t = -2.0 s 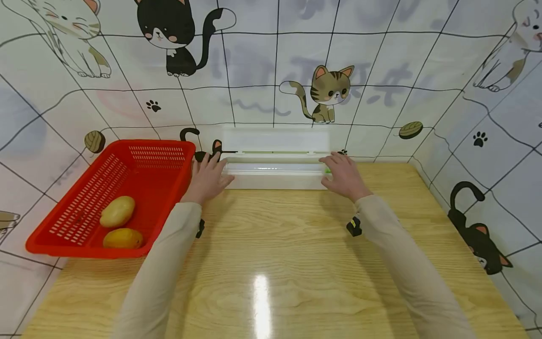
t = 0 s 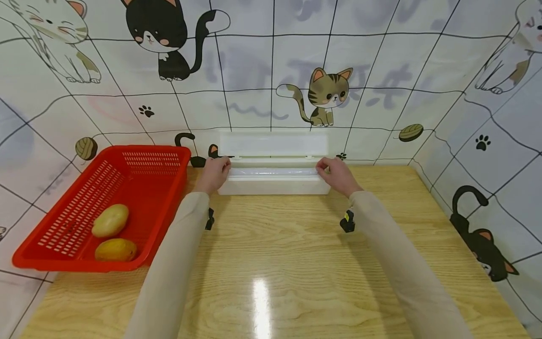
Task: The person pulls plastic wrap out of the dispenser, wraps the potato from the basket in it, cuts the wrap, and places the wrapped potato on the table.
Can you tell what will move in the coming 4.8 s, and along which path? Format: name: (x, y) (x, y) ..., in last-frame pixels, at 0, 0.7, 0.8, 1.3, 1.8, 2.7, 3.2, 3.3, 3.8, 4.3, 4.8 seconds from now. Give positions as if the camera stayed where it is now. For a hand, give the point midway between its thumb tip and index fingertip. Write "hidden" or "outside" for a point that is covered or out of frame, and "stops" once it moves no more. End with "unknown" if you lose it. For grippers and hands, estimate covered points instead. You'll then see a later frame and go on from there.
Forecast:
clear plastic wrap sheet: (274, 172) (273, 172) (273, 172) (274, 169) (273, 166) (274, 161) (274, 156) (274, 155) (275, 149) (275, 143) (275, 136)
left hand: (234, 167) (231, 167) (231, 167) (231, 162) (230, 157) (229, 144) (227, 132) (227, 129) (226, 116) (224, 103) (221, 87)
right hand: (321, 170) (322, 169) (322, 168) (324, 162) (326, 151) (327, 138) (329, 131) (330, 129) (333, 118) (335, 105) (339, 92)

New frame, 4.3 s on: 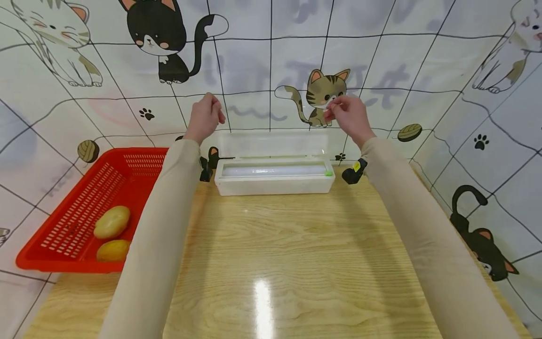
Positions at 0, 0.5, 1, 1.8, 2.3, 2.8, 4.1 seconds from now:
clear plastic wrap sheet: (274, 144) (274, 136) (275, 130) (273, 127) (274, 131) (274, 164) (274, 224)
left hand: (223, 105) (220, 89) (217, 72) (211, 67) (206, 92) (207, 154) (221, 276)
right hand: (333, 106) (336, 93) (341, 76) (348, 69) (359, 90) (361, 152) (334, 261)

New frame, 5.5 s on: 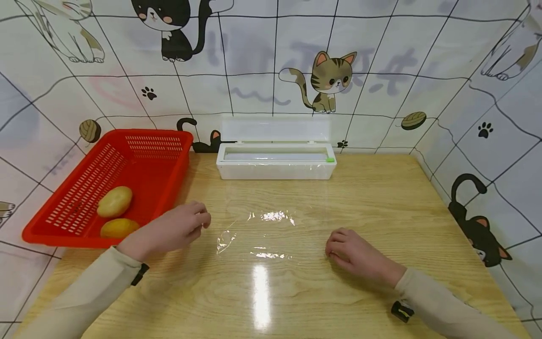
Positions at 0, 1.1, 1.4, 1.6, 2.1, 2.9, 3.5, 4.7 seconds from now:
orange-yellow potato: (119, 229) (119, 229) (119, 229) (119, 229) (132, 203) (152, 158) (217, 168) (281, 206)
left hand: (204, 228) (140, 210) (136, 218) unknown
right hand: (332, 256) (330, 250) (330, 249) (330, 249) (329, 248) stops

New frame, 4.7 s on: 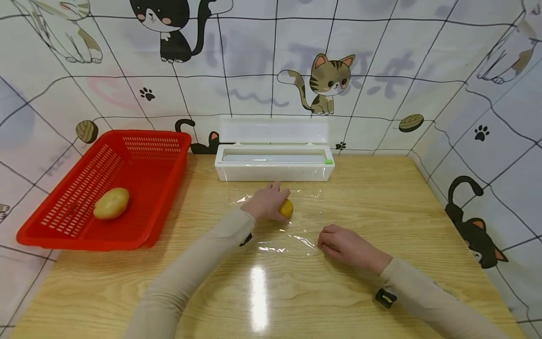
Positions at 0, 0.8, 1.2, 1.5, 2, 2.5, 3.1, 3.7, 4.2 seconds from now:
clear plastic wrap sheet: (273, 217) (273, 217) (274, 217) (273, 217) (273, 217) (273, 217) (273, 211) (274, 204) (274, 200)
left hand: (292, 210) (292, 215) (289, 216) (289, 218) (289, 221) (278, 214) (243, 238) (223, 229) (223, 225)
right hand: (324, 247) (324, 247) (324, 247) (324, 247) (324, 247) (324, 246) (331, 234) (333, 221) (331, 214)

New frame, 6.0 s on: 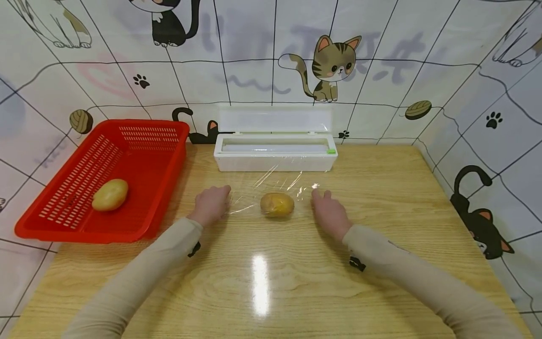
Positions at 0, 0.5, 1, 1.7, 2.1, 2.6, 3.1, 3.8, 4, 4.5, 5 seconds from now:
orange-yellow potato: (277, 204) (277, 204) (277, 204) (277, 209) (278, 211) (279, 212) (277, 209) (280, 205) (279, 202) (280, 195) (279, 189)
left hand: (229, 202) (230, 206) (229, 209) (244, 220) (259, 211) (280, 203) (281, 199) (280, 200) (280, 206) (276, 199) (276, 189)
right hand: (321, 201) (320, 207) (331, 206) (318, 217) (308, 209) (285, 202) (284, 211) (284, 205) (284, 204) (282, 197) (285, 190)

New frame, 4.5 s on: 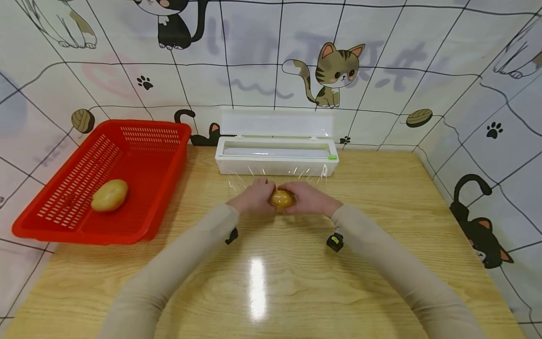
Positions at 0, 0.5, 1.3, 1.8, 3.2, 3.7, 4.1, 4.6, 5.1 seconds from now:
clear plastic wrap sheet: (279, 187) (278, 186) (280, 183) (279, 182) (280, 181) (279, 180) (282, 180) (284, 180) (290, 182)
orange-yellow potato: (281, 199) (280, 193) (280, 188) (279, 186) (280, 185) (279, 181) (281, 183) stops
left hand: (277, 203) (277, 193) (275, 185) (274, 185) (273, 186) (276, 183) (279, 180) (284, 175) (295, 169)
right hand: (284, 201) (287, 194) (289, 190) (293, 187) (296, 187) (293, 183) (315, 168) (332, 161) (332, 161)

